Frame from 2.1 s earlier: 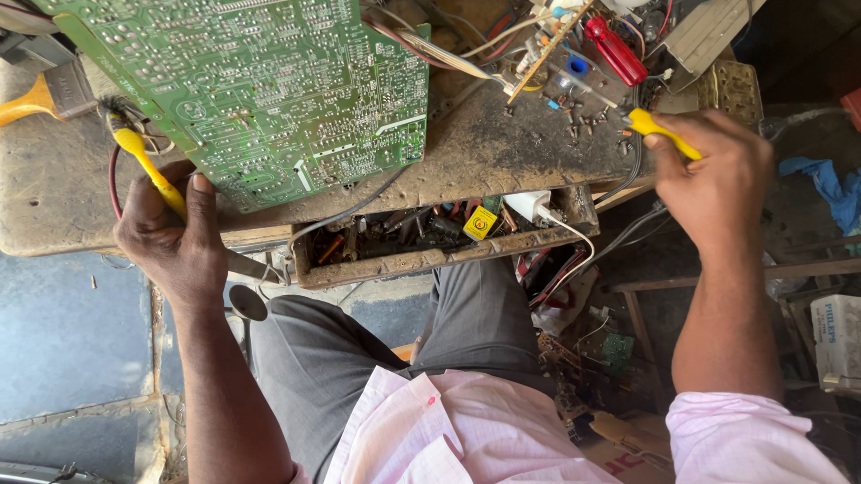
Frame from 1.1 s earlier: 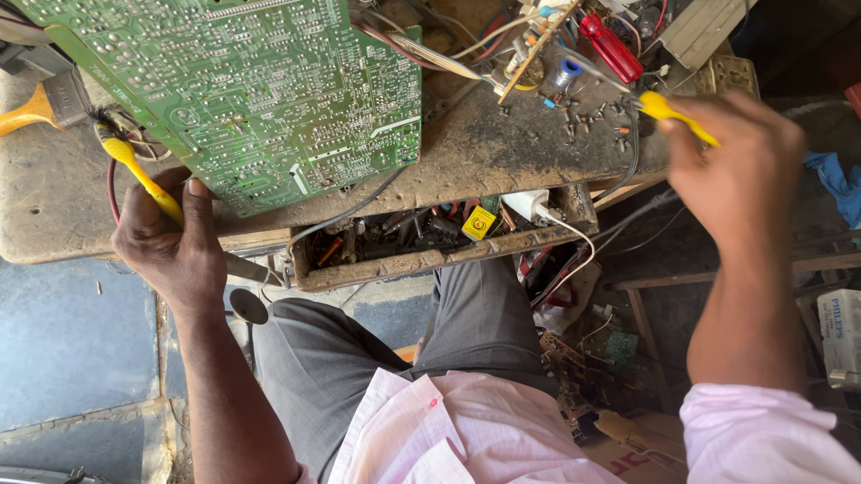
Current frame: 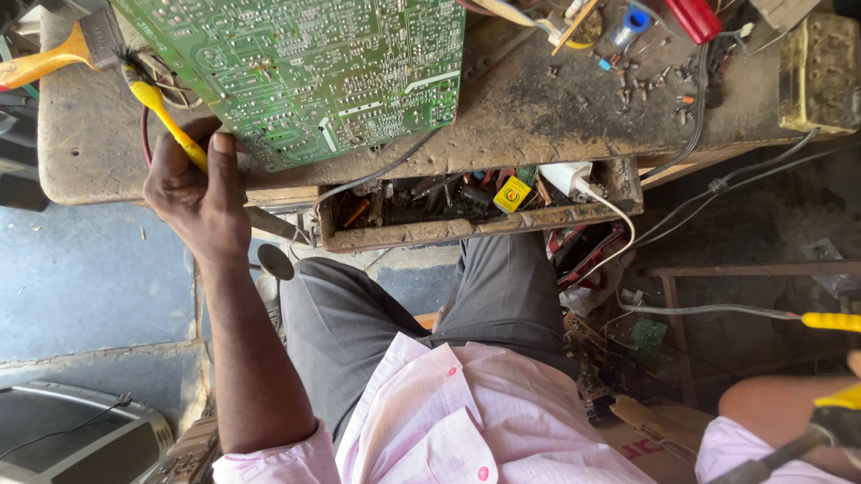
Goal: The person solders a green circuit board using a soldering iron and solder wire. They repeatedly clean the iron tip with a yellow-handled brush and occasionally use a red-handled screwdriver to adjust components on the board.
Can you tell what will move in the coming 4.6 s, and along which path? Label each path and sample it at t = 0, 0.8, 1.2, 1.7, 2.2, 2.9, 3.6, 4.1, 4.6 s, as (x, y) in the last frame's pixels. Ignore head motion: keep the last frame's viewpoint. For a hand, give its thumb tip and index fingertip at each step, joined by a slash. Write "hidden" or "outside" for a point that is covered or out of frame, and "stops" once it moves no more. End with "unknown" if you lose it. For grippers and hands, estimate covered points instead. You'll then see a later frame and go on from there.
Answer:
yellow-handled soldering iron: (837, 417) (588, 221) (515, 199) (501, 170) (495, 173) (477, 206) (481, 201) (491, 173) (492, 173)
yellow toothbrush: (167, 118) (258, 127) (239, 116) (249, 119) stops
large green circuit board: (316, 65) (386, 60) (382, 61) (383, 60) (380, 59) (384, 58) (385, 56) stops
left hand: (220, 137)/(218, 130) (304, 139)/(297, 140) (287, 137)/(285, 123) (294, 143)/(289, 133) (297, 145)/(295, 136) stops
right hand: (761, 348)/(763, 329) (603, 238)/(606, 216) (527, 211)/(530, 189) (508, 186)/(512, 162) (502, 188)/(506, 165) (484, 219)/(486, 195) (490, 216)/(486, 191) (504, 184)/(498, 161) (500, 188)/(497, 163)

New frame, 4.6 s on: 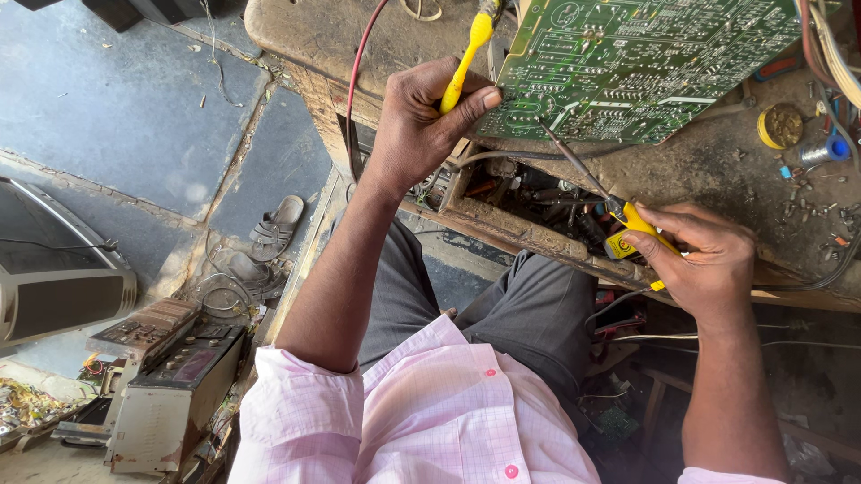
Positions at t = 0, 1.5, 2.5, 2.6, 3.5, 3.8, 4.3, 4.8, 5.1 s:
yellow-handled soldering iron: (628, 215) (644, 205) (645, 208) stops
right hand: (628, 233)/(640, 209) (646, 220)/(658, 195) (651, 226)/(664, 207) stops

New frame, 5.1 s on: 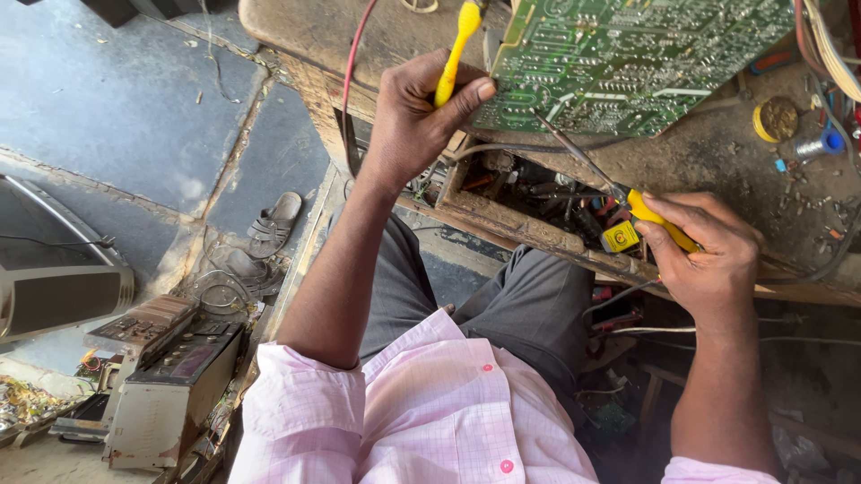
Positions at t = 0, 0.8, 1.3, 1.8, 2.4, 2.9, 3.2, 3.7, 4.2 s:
yellow toothbrush: (459, 44) (460, 46) (457, 45) (454, 45) (454, 45) (455, 47) (453, 46) (450, 52) (423, 130)
left hand: (489, 90)/(486, 85) (491, 93)/(484, 86) (490, 91)/(485, 86) (488, 91)/(484, 86) (487, 90)/(485, 86) (487, 90)/(485, 86) (487, 91)/(487, 83) (478, 90)/(473, 83) (433, 158)/(429, 140)

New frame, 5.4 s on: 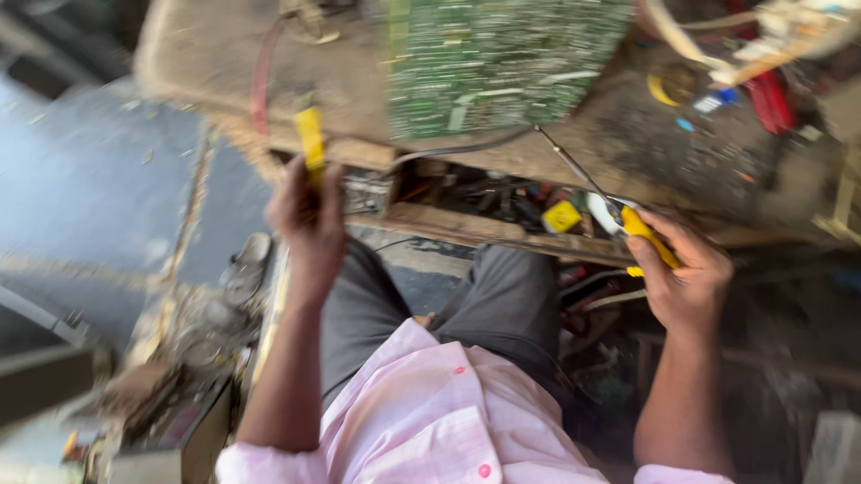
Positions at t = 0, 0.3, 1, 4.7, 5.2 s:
yellow-handled soldering iron: (628, 219) (717, 242) (802, 244) hidden hidden
yellow toothbrush: (311, 141) (267, 123) (225, 126) hidden hidden
long red-handled screwdriver: hidden hidden hidden (638, 253) (710, 239)
left hand: (335, 166)/(326, 155) (304, 148)/(301, 134) (248, 109)/(256, 110) unknown
right hand: (632, 236)/(644, 215) (716, 261)/(739, 239) (799, 265)/(815, 252) (729, 233)/(735, 214) unknown

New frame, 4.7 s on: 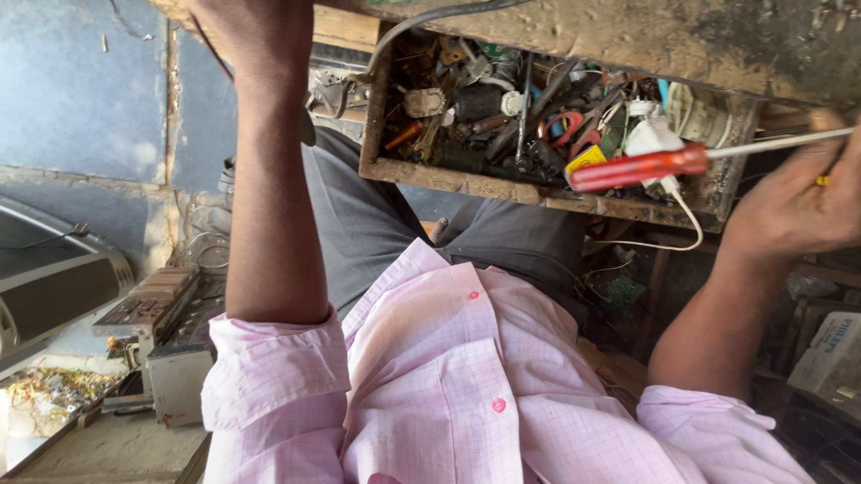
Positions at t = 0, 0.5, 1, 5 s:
long red-handled screwdriver: (700, 159) (806, 140) outside hidden

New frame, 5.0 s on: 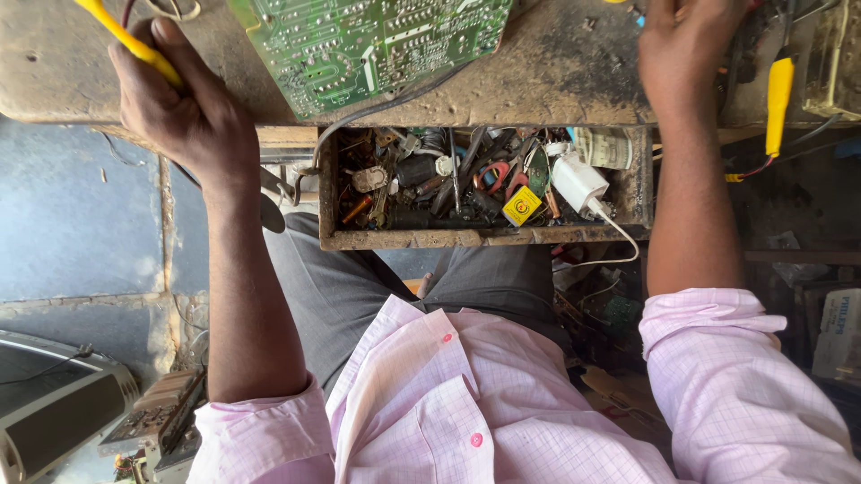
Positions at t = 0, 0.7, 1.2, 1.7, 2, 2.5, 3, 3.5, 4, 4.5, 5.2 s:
yellow toothbrush: (128, 40) (612, 3) outside outside outside (431, 167) (205, 14) (209, 18) stops
long red-handled screwdriver: hidden (771, 17) (765, 65) outside outside (723, 110) (615, 117) (606, 105) (607, 106) (600, 98) (604, 96)
large green circuit board: (370, 43) (370, 43) (370, 43) (370, 43) (370, 43) (370, 43) outside stops
left hand: (161, 29)/(175, 36) (591, 54)/(587, 21) (588, 4)/(572, 25) (584, 14)/(575, 26) (580, 10)/outside (436, 185)/(429, 165) (283, 50)/(253, 26) (303, 63)/(258, 25) stops
right hand: outside outside (633, 9)/(657, 10) outside/(703, 2) outside (666, 90)/(690, 87) (448, 92)/(455, 83) (437, 85)/(444, 74) (437, 87)/(442, 78) (430, 85)/(434, 74) (433, 82)/(435, 76)

